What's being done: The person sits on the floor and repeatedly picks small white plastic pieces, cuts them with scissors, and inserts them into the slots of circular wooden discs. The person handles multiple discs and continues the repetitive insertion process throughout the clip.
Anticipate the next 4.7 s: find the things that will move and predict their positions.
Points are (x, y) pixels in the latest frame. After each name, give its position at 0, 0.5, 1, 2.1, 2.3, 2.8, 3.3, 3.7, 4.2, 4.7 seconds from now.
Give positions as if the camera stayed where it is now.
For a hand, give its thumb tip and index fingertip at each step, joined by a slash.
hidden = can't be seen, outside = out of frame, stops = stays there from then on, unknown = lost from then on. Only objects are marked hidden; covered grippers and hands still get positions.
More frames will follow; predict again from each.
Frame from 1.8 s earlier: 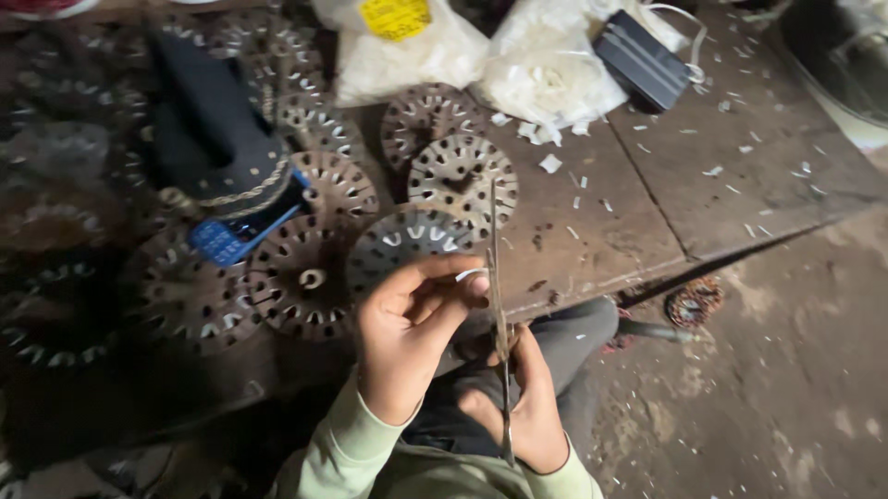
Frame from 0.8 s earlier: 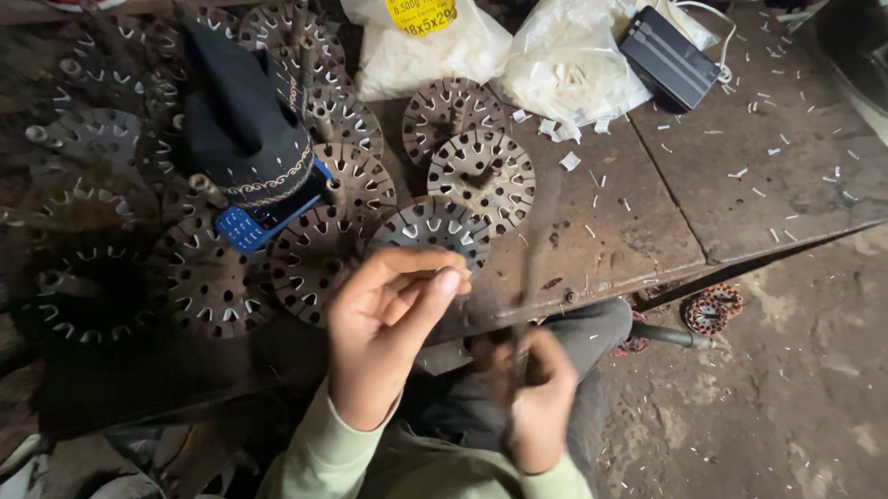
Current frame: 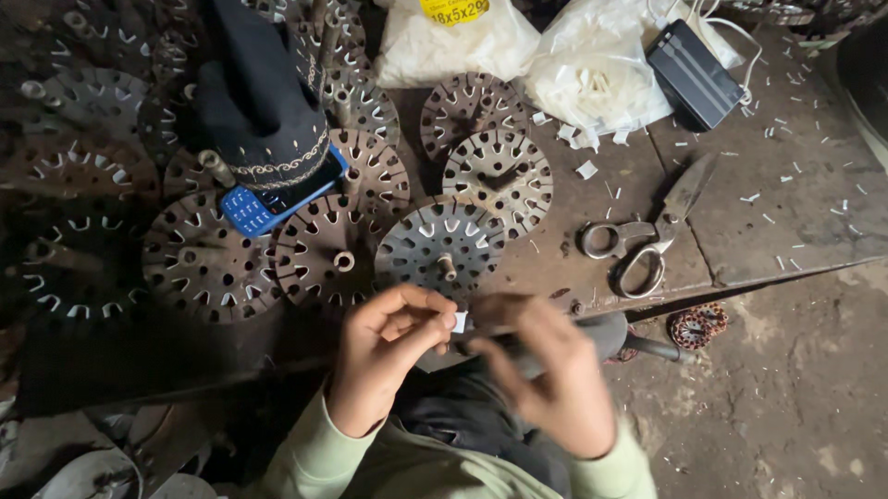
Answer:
large metal scissors: (663, 229) (663, 229) (663, 229) (663, 229) (663, 229) (663, 229) (663, 229) (662, 231) (655, 261) (613, 332)
blue-grey slotted disc with shaft: (440, 252) (440, 252) (440, 252) (451, 248) (455, 245) (464, 244) stops
small white plastic piece: (459, 322) (427, 327) (426, 328) hidden hidden hidden hidden hidden hidden hidden
small white plastic piece: (587, 169) (587, 169) (587, 169) (587, 169) (587, 169) (587, 169) (522, 304) (495, 315) (508, 315) (517, 305)
left hand: (444, 324)/(446, 313) (410, 347)/(418, 323) (417, 337)/(423, 319) (450, 249)/(417, 205) (447, 230)/(423, 212) (445, 300)/(431, 268) (489, 312)/(501, 292) (488, 323)/(492, 307) (501, 325)/(509, 308) (520, 318)/(525, 296)
right hand: (490, 350)/(494, 318) (443, 347)/(442, 332) (442, 348)/(438, 333) (458, 232)/(468, 183) (460, 223)/(467, 185) (594, 176)/(603, 161) (540, 322)/(545, 316) (591, 256)/(624, 240) (601, 292)/(649, 297) (554, 410)/(556, 379)

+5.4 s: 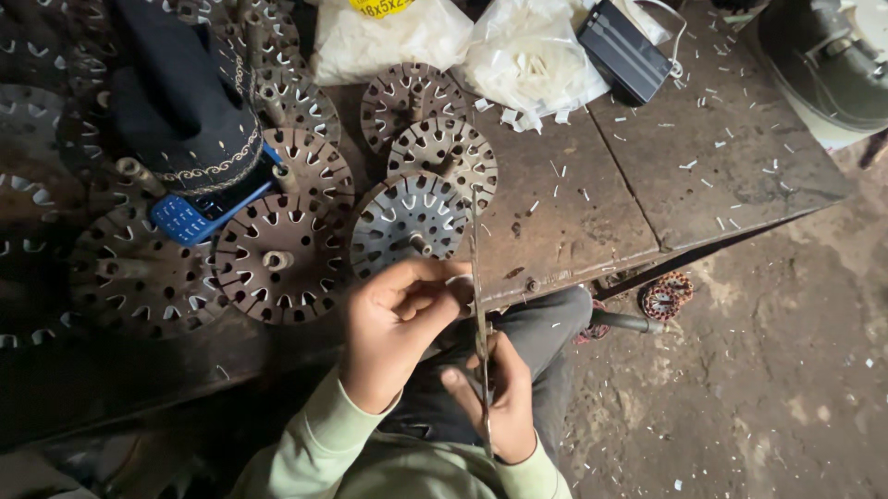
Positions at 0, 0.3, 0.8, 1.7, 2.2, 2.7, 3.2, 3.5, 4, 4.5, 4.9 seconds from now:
large metal scissors: (480, 330) (478, 332) (593, 235) (576, 215) (576, 215) (576, 215) (576, 215) (576, 215) (576, 215) (576, 215) (590, 216)
small white plastic piece: (461, 280) (455, 284) (427, 274) hidden hidden hidden hidden hidden hidden hidden hidden
small white plastic piece: hidden hidden hidden hidden hidden hidden hidden (527, 121) (510, 189) (485, 288) (477, 292)
left hand: (453, 299)/(459, 274) (453, 300)/(455, 287) (436, 286)/(443, 264) (373, 283)/(356, 249) (394, 281)/(351, 218) (404, 275)/(364, 207) (397, 232)/(370, 200) (411, 239)/(368, 198) (395, 281)/(375, 246) (485, 300)/(492, 281) (477, 301)/(484, 284)
right hand: (445, 373)/(475, 369) (458, 394)/(485, 399) (578, 269)/(576, 281) (411, 259)/(401, 239) (400, 260)/(393, 242) (391, 245)/(396, 200) (520, 149)/(531, 142) (515, 129)/(524, 112) (545, 156)/(553, 149) (527, 305)/(518, 288) (552, 256)/(601, 243)

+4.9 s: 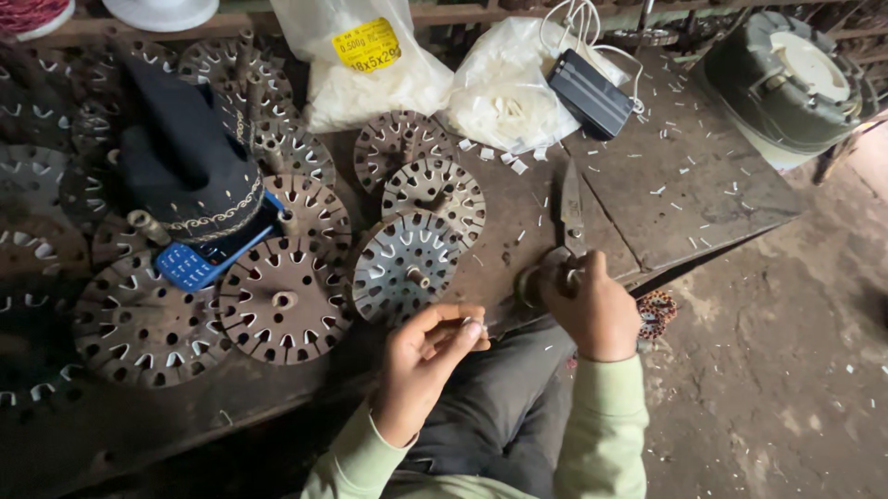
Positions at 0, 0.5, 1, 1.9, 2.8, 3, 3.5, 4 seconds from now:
large metal scissors: (572, 243) (551, 328) (473, 354) (529, 331) (577, 239) stops
small white plastic piece: (472, 322) (480, 322) (449, 309) (453, 312) (447, 347) (447, 355) (406, 324) hidden
left hand: (473, 330)/(478, 313) (486, 332)/(490, 317) (449, 328)/(449, 300) (446, 321)/(445, 305) (437, 348)/(439, 336) (432, 361)/(439, 349) (383, 327)/(381, 319) (363, 315)/(347, 276)
right hand: (540, 282)/(584, 267) (537, 391)/(536, 372) (447, 439)/(470, 392) (513, 372)/(516, 380) (453, 361)/(457, 341) (454, 369)/(457, 354) (418, 336)/(419, 324) (392, 326)/(389, 307)

